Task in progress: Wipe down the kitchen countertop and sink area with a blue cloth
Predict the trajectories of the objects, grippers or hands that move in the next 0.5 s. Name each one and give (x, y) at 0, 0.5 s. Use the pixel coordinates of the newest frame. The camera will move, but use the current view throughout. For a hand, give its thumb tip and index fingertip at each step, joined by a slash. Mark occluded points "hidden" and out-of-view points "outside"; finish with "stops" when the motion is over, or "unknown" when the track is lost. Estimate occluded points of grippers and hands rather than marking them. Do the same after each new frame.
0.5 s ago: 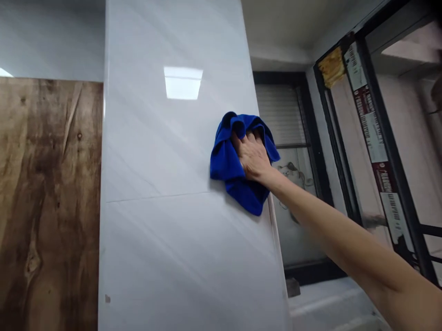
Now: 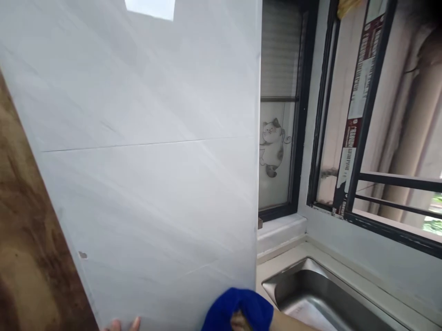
blue cloth: (239, 163) (244, 211)

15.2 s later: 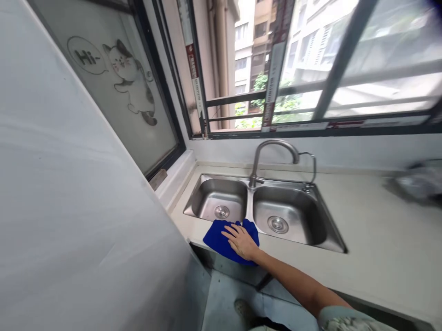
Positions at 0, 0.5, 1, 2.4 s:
blue cloth: (230, 240) (363, 277) (294, 249) hidden
right hand: (230, 242)/(222, 232) (354, 283)/(343, 263) (283, 257)/(280, 240) unknown

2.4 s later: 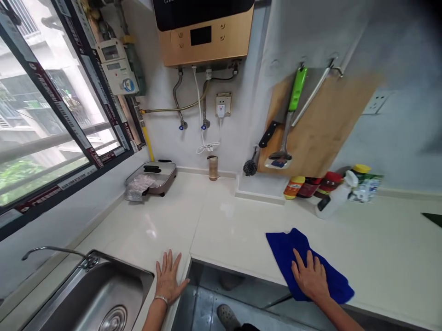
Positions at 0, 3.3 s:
blue cloth: (304, 267) (226, 192)
right hand: (293, 262)/(293, 248) (221, 188)/(224, 181)

